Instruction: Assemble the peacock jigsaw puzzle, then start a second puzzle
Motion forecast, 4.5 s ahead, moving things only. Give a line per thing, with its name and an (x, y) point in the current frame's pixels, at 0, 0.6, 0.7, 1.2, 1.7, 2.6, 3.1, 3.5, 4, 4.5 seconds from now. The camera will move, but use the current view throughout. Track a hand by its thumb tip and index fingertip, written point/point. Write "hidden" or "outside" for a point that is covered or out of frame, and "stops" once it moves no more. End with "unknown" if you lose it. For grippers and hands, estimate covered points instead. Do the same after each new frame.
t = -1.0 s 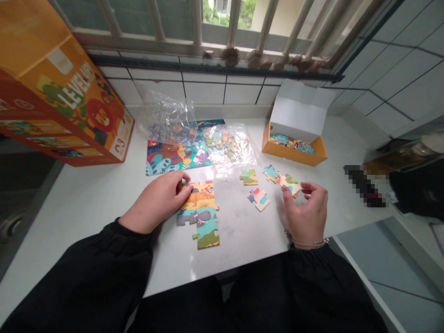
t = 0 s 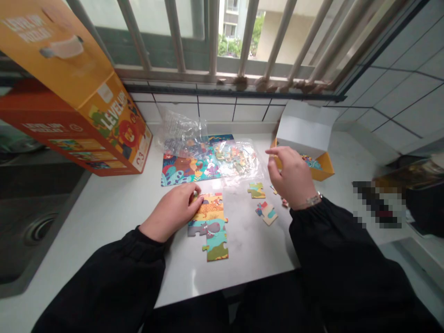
clear plastic puzzle bag: (240, 163) (236, 173) (238, 177) (256, 147) (264, 125) (256, 130) stops
partly assembled hippo puzzle section: (210, 226) (210, 226) (210, 226) (210, 226) (210, 226) (210, 226) (211, 226) (204, 226) (197, 220) (197, 220)
light blue puzzle piece: hidden hidden hidden (231, 199) (231, 199) (233, 188) (236, 182) (253, 165) (225, 205) (226, 208)
left hand: (202, 197)/(199, 197) (198, 197)/(198, 197) (198, 197)/(198, 197) (200, 197)/(198, 197) (199, 197)/(198, 196) (205, 202)/(198, 198) (219, 233)/(224, 208) (211, 239)/(219, 219) (197, 225)/(200, 209) (200, 232)/(208, 197)
right hand: (269, 161)/(263, 154) (233, 149)/(234, 154) (237, 149)/(236, 153) (275, 127)/(268, 130) (292, 118)/(297, 119) (235, 196)/(236, 183) (238, 186)/(238, 184) (250, 167)/(255, 169) (221, 199)/(216, 198) (287, 194)/(297, 191)

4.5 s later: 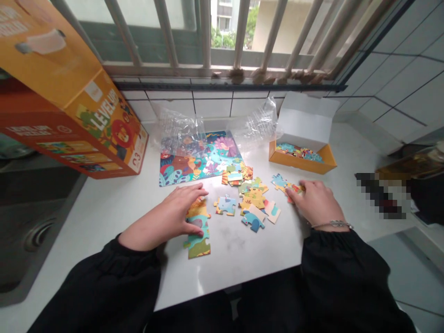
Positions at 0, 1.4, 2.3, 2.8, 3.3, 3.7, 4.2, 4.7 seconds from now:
teal puzzle piece with orange stripes: hidden (229, 172) (232, 170) (226, 181) (217, 179) (230, 168) (244, 175) (244, 175)
green and teal puzzle pieces: (236, 172) (232, 167) (243, 160) (231, 168) (228, 168) (240, 162) (265, 170) (266, 171)
left hand: (201, 232)/(208, 196) (220, 198)/(214, 183) (212, 186)/(207, 185) (223, 200)/(221, 191) (209, 182)/(207, 190) (214, 187)/(212, 185) (209, 192)/(208, 191) (228, 235)/(233, 216)
right hand: (289, 189)/(299, 186) (221, 183)/(224, 182) (238, 164)/(235, 170) (222, 180)/(228, 182) (223, 178)/(229, 182) (238, 167)/(241, 171) (266, 170)/(271, 164) (235, 230)/(233, 202)

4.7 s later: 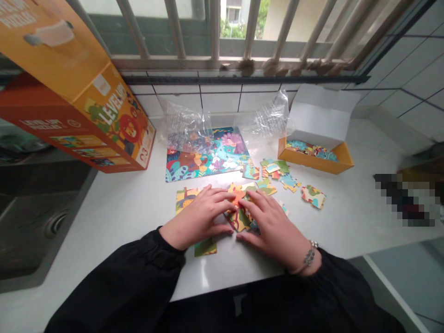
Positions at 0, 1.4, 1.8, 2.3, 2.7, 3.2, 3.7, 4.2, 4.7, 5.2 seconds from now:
orange lion puzzle piece: (239, 220) (246, 235) (243, 237) (242, 236) (238, 234) (239, 238) stops
yellow-orange puzzle piece: (236, 191) (236, 191) (236, 191) (236, 191) (236, 191) (230, 185) stops
blue elephant puzzle piece: (261, 222) (261, 222) (261, 222) (261, 222) (261, 222) (261, 222) (297, 225) (307, 223) (271, 233) (270, 230)
green puzzle piece with brown branches: (243, 216) (282, 205) stops
left hand: (234, 233)/(239, 214) (197, 189)/(207, 180) (194, 185)/(201, 183) (213, 202)/(216, 193) (228, 219)/(232, 215) (227, 213)/(230, 198) (213, 204)/(211, 202) (209, 205)/(208, 195) (204, 201)/(204, 196) (206, 198)/(204, 197)
right hand: (241, 229)/(240, 200) (248, 249)/(252, 236) (258, 244)/(248, 233) (244, 247)/(251, 226) (250, 245)/(247, 234) (246, 248)/(239, 237) (283, 225)/(293, 209) (298, 222)/(310, 208) (275, 245)/(265, 228) (285, 237)/(280, 222)

